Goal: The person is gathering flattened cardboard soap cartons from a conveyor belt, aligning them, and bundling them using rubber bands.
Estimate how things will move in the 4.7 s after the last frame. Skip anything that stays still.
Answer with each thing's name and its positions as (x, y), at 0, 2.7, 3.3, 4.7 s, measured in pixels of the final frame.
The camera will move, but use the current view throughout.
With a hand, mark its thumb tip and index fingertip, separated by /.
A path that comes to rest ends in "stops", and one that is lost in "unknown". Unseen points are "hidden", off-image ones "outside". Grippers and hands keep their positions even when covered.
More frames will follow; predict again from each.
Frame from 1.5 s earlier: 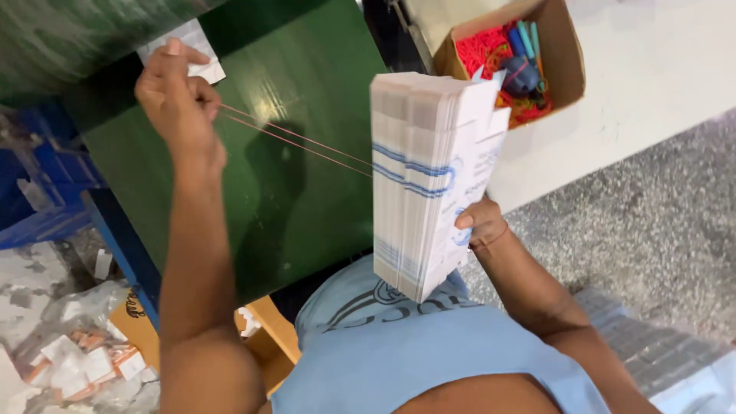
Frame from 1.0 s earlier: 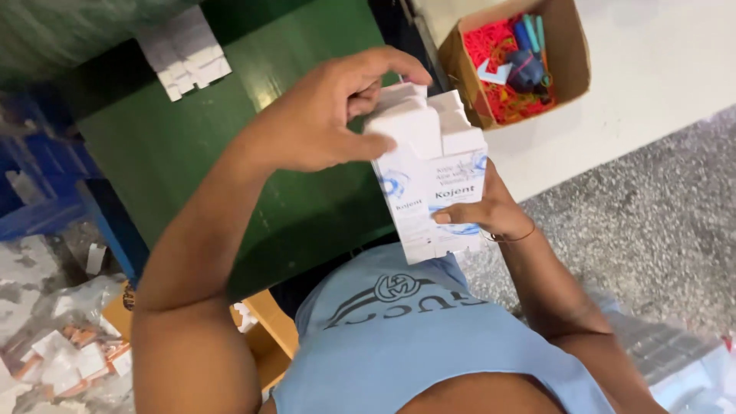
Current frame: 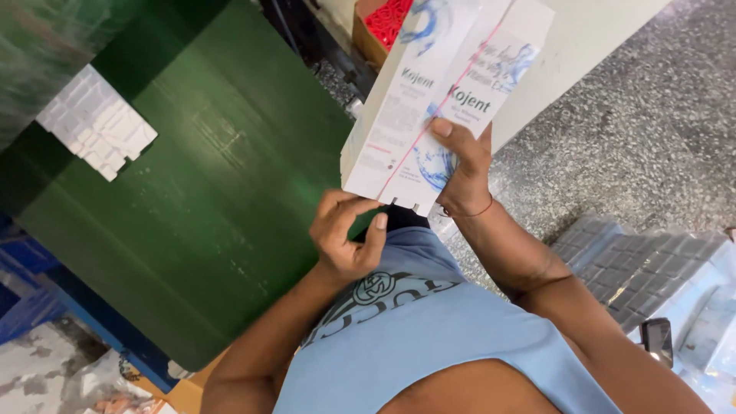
stack of flattened white and blue cartons: (98, 122) (98, 122) (98, 122) (42, 141)
left hand: (373, 211)/(368, 205) (443, 193)/(441, 187) (207, 190)/(193, 185) (54, 131)/(43, 134)
right hand: (440, 131)/(436, 88) outside (317, 160)/(305, 145) (73, 123)/(68, 78)

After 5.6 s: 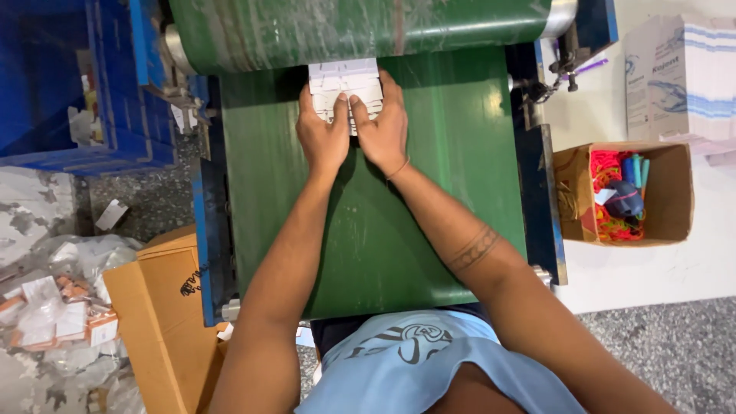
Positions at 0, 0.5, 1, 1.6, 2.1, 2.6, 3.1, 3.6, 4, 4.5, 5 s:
stack of flattened white and blue cartons: (345, 92) (343, 93) (345, 93) (346, 93) (344, 92) (346, 86) (347, 89) (347, 91) (345, 97) (342, 86) (403, 194)
left hand: (340, 96)/(321, 82) (342, 100)/(318, 81) (345, 107)/(320, 87) (346, 109)/(325, 90) (344, 111)/(320, 89) (346, 113)/(320, 92) (347, 115)/(322, 93) (326, 74)/(330, 79) (333, 74)/(318, 62) (338, 81)/(326, 65) (388, 248)/(373, 197)
right hand: (355, 100)/(379, 71) (355, 104)/(380, 73) (359, 111)/(380, 74) (360, 112)/(382, 77) (358, 115)/(379, 81) (359, 116)/(381, 82) (359, 114)/(381, 81) (365, 80)/(393, 52) (363, 85)/(378, 57) (357, 91)/(361, 52) (395, 270)/(414, 213)

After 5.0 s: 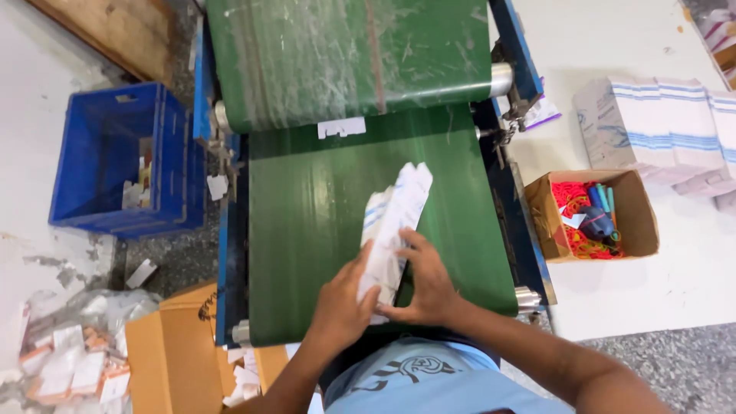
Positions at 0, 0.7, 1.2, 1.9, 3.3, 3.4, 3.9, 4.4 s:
stack of flattened white and blue cartons: (393, 236) (434, 171) (437, 162) (435, 172) (434, 165) stops
left hand: (377, 283)/(365, 236) (438, 240)/(416, 164) (425, 201)/(421, 153) (424, 196)/(422, 171) (425, 210)/(423, 176) stops
right hand: (382, 303)/(399, 250) (422, 229)/(422, 169) (423, 211)/(432, 138) (434, 192)/(444, 131) (434, 179)/(442, 120) stops

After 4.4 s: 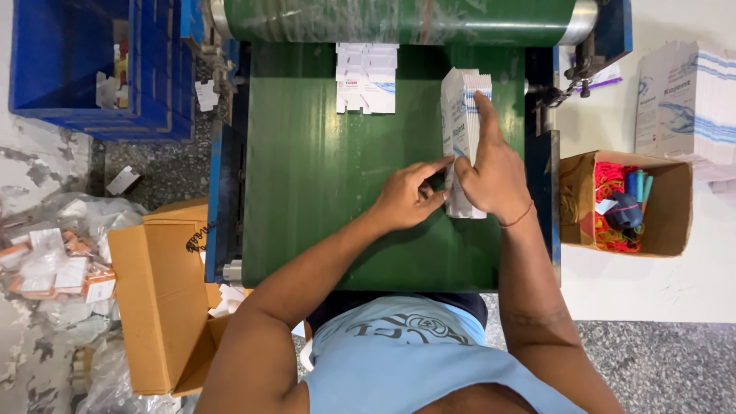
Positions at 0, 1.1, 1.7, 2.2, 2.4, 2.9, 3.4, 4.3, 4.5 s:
stack of flattened white and blue cartons: (465, 143) (465, 145) (468, 146) (460, 150) (460, 148) (462, 148) (468, 155) (462, 128) (461, 128)
small batch of flattened white cartons: (367, 78) (367, 78) (367, 78) (367, 78) (367, 78) (380, 62) (381, 73) (453, 118) hidden
left hand: (446, 196)/(450, 156) (445, 199)/(450, 159) (442, 197)/(450, 163) (339, 151)/(336, 140) (337, 133)/(338, 129) (364, 56)/(362, 62) (361, 61)/(347, 45) (444, 207)/(448, 106) (436, 208)/(452, 112)
right hand: (464, 161)/(484, 92) (465, 164)/(486, 96) (463, 168)/(487, 99) (458, 169)/(476, 101) (459, 166)/(478, 99) (462, 169)/(481, 99) (471, 173)/(489, 105) (443, 223)/(468, 126) (446, 207)/(474, 117)

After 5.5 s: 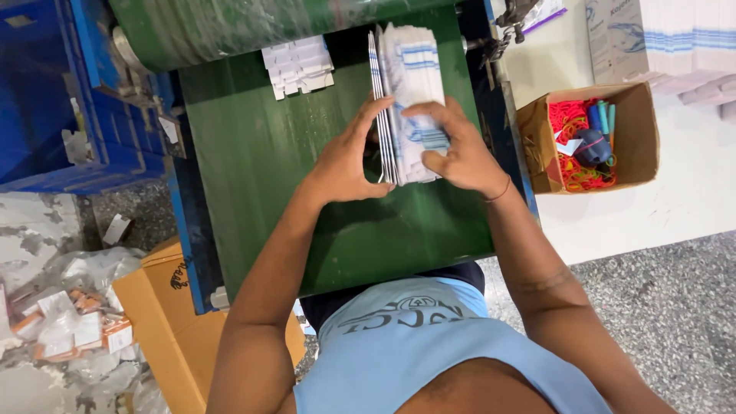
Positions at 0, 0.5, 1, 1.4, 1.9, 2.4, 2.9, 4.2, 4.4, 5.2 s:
stack of flattened white and blue cartons: (411, 106) (399, 108) (400, 105) (400, 103) (397, 107) (398, 104) (416, 104) (415, 144) (412, 148) (411, 151)
left hand: (392, 187)/(386, 99) (370, 183)/(364, 114) (403, 186)/(387, 86) (405, 189)/(384, 95) (392, 157)/(371, 98) (397, 120)/(392, 78) (395, 129)/(392, 101) (410, 117)/(395, 124) (400, 120)/(389, 133) (413, 123)/(395, 74)
right hand: (422, 158)/(409, 112) (415, 152)/(410, 119) (398, 150)/(395, 99) (398, 130)/(405, 91) (404, 136)/(397, 104) (396, 178)/(398, 94) (418, 136)/(445, 52) (429, 160)/(451, 98) (416, 165)/(449, 98) (416, 175)/(436, 111)

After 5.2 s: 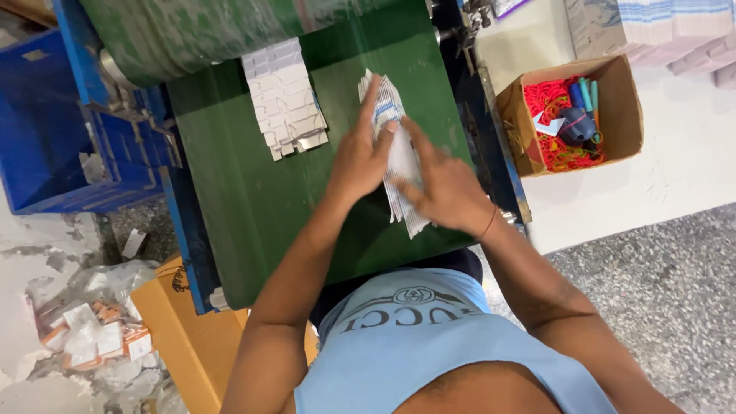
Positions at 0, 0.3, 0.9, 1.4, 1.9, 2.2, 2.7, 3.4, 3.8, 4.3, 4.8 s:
stack of flattened white and blue cartons: (393, 154) (393, 144) (392, 90) (396, 105) (400, 107) (414, 111) (363, 116) (373, 103) (386, 105) (385, 111) (386, 113)
small batch of flattened white cartons: (285, 98) (285, 98) (285, 98) (282, 107) (284, 73) (264, 128) (341, 132) hidden hidden hidden hidden
left hand: (393, 125)/(371, 77) (390, 116)/(363, 69) (362, 85)/(358, 59) (269, 155)/(275, 148) (262, 65)/(268, 67) (242, 145)/(240, 137) (385, 188)/(356, 118) (406, 188)/(347, 92) (407, 190)/(360, 103) (406, 192)/(367, 109) (404, 189)/(368, 115)
right hand: (400, 178)/(415, 112) (398, 239)/(396, 130) (380, 109)/(417, 27) (399, 121)/(418, 48) (406, 124)/(423, 51) (419, 124)/(431, 59) (372, 151)/(390, 76) (373, 167)/(389, 59) (389, 134)/(418, 48) (392, 134)/(412, 52) (392, 138)/(414, 57)

